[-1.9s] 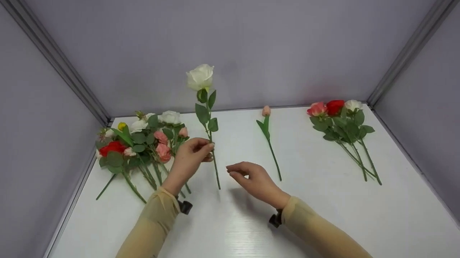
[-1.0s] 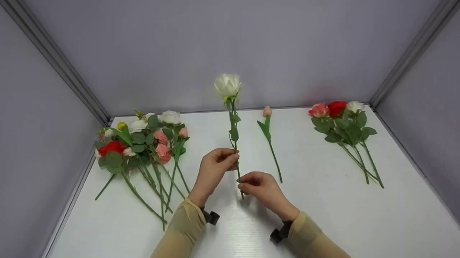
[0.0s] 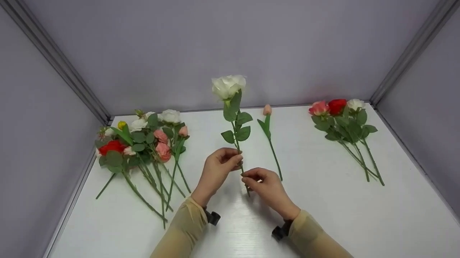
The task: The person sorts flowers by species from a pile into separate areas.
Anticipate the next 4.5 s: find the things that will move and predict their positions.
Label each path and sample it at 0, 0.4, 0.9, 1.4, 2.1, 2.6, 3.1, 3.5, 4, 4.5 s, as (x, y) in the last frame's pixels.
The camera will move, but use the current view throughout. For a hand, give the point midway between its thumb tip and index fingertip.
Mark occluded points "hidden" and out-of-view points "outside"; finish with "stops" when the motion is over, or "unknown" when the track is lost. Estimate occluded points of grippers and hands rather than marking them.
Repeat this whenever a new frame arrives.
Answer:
large white rose: (235, 133) (282, 120) (333, 126) (333, 130) stops
white two-bloom flower stem with bud: (151, 148) (151, 148) (151, 148) (151, 148) (151, 148) (151, 148) (150, 151) (152, 150) (158, 141) (207, 129)
left hand: (242, 153) (260, 170) (287, 199) (285, 200) (269, 189) (187, 158) (162, 163) (165, 161) (166, 148) (216, 148)
right hand: (244, 175) (288, 159) (332, 159) (335, 162) (331, 145) (263, 160) (206, 191) (216, 188) (235, 172) (236, 174)

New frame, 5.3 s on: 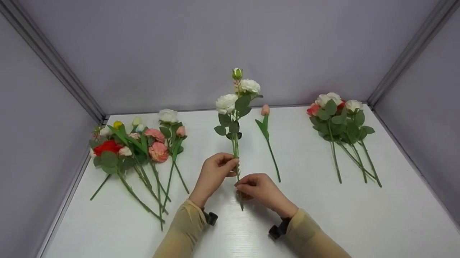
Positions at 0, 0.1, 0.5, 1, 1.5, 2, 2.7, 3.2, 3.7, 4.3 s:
white two-bloom flower stem with bud: (235, 136) (235, 136) (234, 137) (234, 140) (234, 139) (233, 140) (224, 145) stops
left hand: (239, 159) (239, 159) (239, 158) (238, 152) (238, 152) (237, 153) (225, 152) (227, 154) (195, 149) (139, 158)
right hand: (237, 185) (237, 186) (237, 186) (239, 186) (239, 182) (239, 180) (259, 169) (259, 171) (253, 171) (199, 181)

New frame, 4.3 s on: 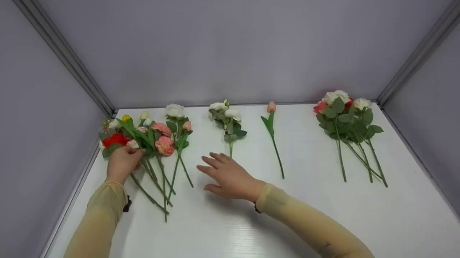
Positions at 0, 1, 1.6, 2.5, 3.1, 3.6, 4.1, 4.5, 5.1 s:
yellow tulip: (139, 144) (144, 132) (252, 149) (259, 151) (258, 151) (276, 144) (287, 139) stops
left hand: (145, 151) (157, 146) (249, 178) (257, 187) (256, 190) (268, 188) (279, 198) unknown
right hand: (204, 175) (228, 168) (253, 152) (257, 154) (258, 154) (275, 143) (288, 137) (286, 139) (288, 141)

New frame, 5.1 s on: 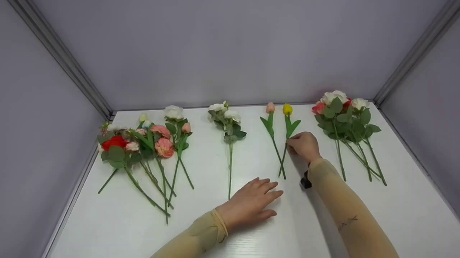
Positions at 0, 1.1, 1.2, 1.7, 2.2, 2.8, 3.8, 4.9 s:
pink tulip: (178, 158) (178, 158) (178, 158) (178, 158) (179, 158) (207, 147) (234, 136) (237, 139)
left hand: (279, 200) (181, 158) (177, 159) (175, 162) (176, 162) (208, 147) (236, 141) (238, 145)
right hand: (288, 141) (237, 159) (224, 171) (193, 217) (206, 209) (225, 186) (237, 180) (245, 173)

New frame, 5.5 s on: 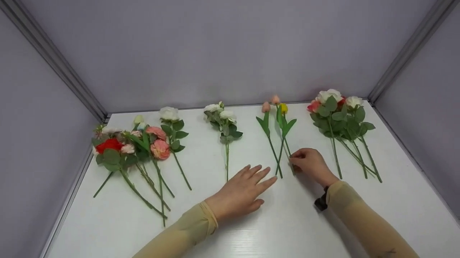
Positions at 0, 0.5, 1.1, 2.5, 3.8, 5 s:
white and blue tulip: (151, 154) (151, 154) (151, 154) (151, 154) (148, 156) (244, 131)
left hand: (269, 187) (275, 195) unknown
right hand: (289, 158) (289, 160) (290, 160) (213, 162) (190, 185) (244, 182)

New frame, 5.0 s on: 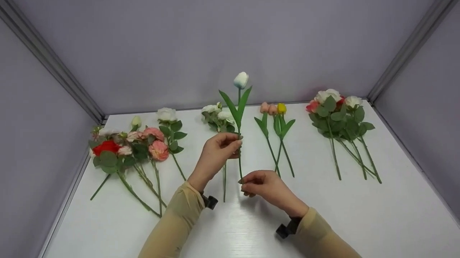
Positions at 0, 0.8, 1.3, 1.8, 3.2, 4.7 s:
white and blue tulip: (239, 133) (234, 140) (234, 141) (239, 145) (290, 139) (290, 139)
left hand: (242, 140) (238, 145) (238, 147) (242, 149) (276, 196) (176, 158)
right hand: (242, 183) (239, 191) (238, 189) (243, 180) (288, 156) (239, 163)

